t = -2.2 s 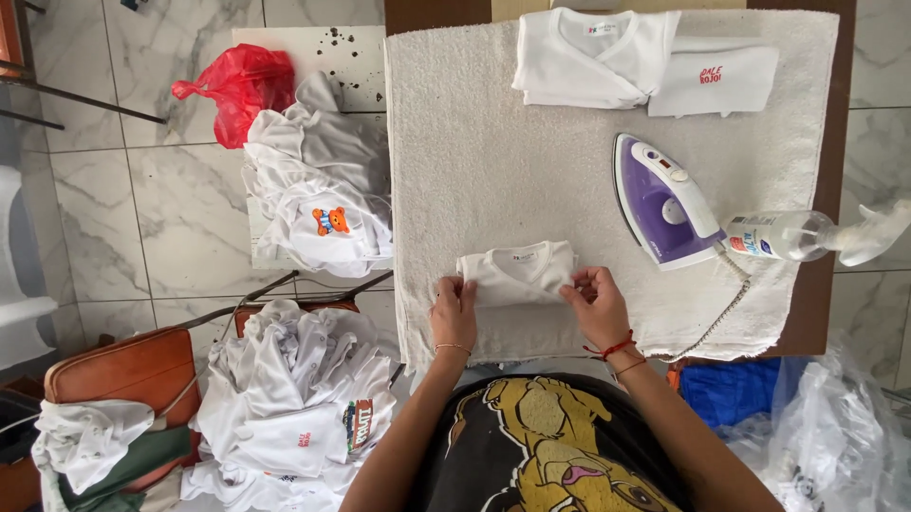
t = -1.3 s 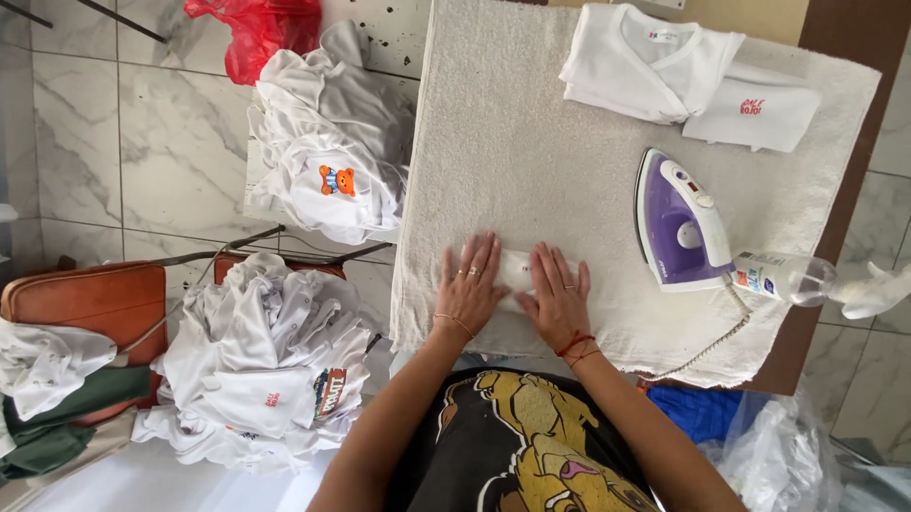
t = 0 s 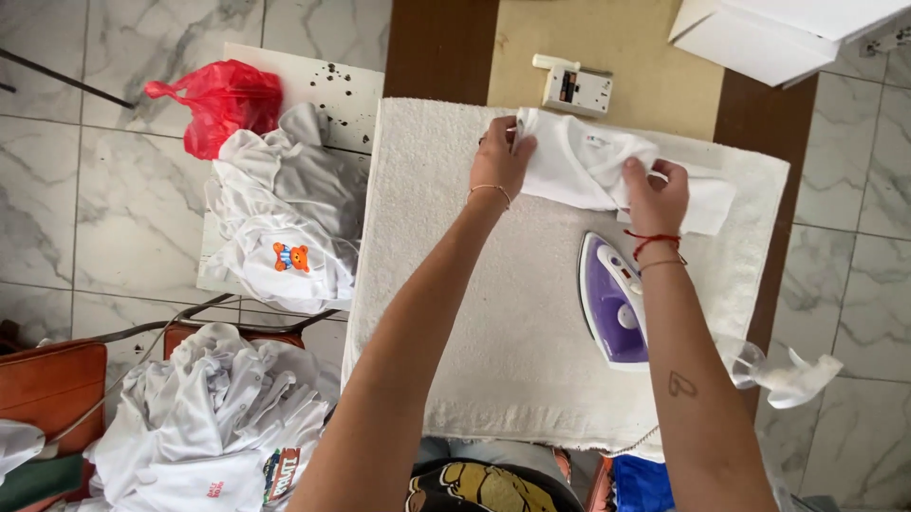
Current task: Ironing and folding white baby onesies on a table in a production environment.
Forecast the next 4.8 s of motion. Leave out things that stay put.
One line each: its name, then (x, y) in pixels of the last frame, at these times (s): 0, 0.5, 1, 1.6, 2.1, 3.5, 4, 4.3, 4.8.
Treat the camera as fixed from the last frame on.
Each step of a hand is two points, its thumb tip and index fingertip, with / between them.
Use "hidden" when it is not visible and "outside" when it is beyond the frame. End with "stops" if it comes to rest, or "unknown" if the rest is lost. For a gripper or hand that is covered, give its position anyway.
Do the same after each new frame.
folded white baby onesie: (587, 161) (568, 176) stops
white long-sleeved baby onesie: hidden hidden (276, 261) (297, 457) (455, 501) (467, 307) stops
left hand: (528, 140)/(517, 124) (304, 279)/(310, 270) (308, 235)/(288, 230) (240, 494)/(198, 443) (349, 452)/(332, 446) (457, 392)/(453, 376) (479, 422)/(471, 405) (518, 375)/(511, 355) (517, 362)/(519, 345)
right hand: (631, 160)/(648, 166) (426, 365)/(420, 359) (402, 398)/(397, 393) (288, 495)/(378, 389) outside (548, 349)/(552, 331) (620, 316)/(664, 302) (622, 320)/(646, 295) (628, 326)/(652, 303)

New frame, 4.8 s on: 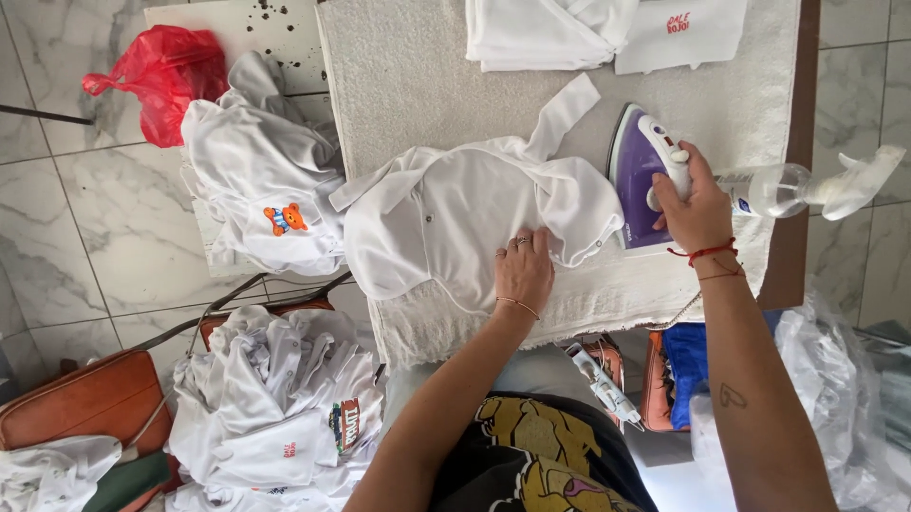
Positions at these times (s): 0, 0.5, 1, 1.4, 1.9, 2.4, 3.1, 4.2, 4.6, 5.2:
purple and white iron: (651, 179) (652, 179) (650, 171) (631, 203) (523, 219) (516, 211) (479, 259) (471, 275) (488, 277) (502, 259)
left hand: (544, 256)/(542, 239) (538, 256)/(536, 246) (547, 261)/(543, 244) (466, 306)/(473, 296) (415, 244)/(419, 237) (404, 269)/(407, 262) (401, 294)/(402, 292) (456, 328)/(459, 337) (417, 322)/(423, 326) (420, 319)/(426, 324)
right hand: (656, 177)/(679, 144) (658, 179)/(683, 145) (656, 169)/(675, 138) (641, 235)/(666, 177) (522, 213)/(557, 180) (515, 205)/(546, 170) (476, 278)/(463, 231) (454, 294)/(468, 241) (478, 300)/(479, 251) (492, 254)/(523, 231)

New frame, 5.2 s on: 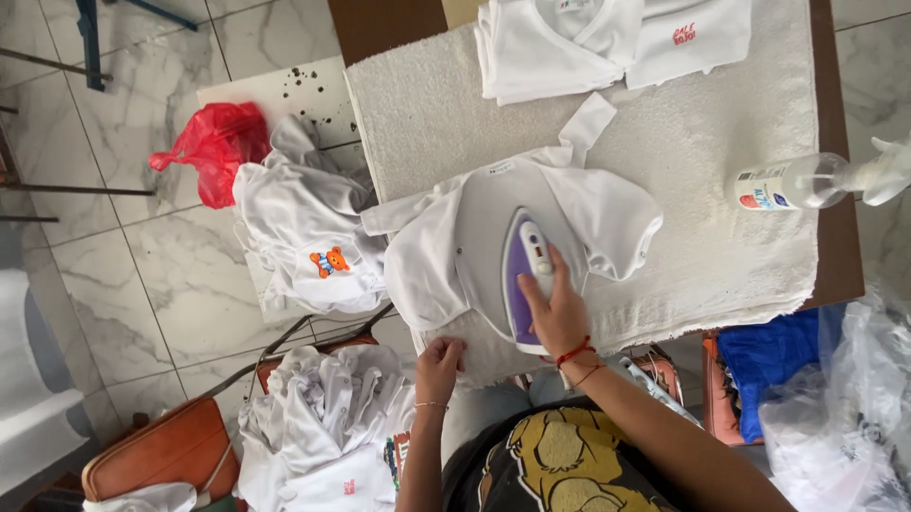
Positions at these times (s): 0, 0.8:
purple and white iron: (531, 280) (493, 256)
right hand: (520, 277)/(548, 252) (475, 247)/(502, 214)

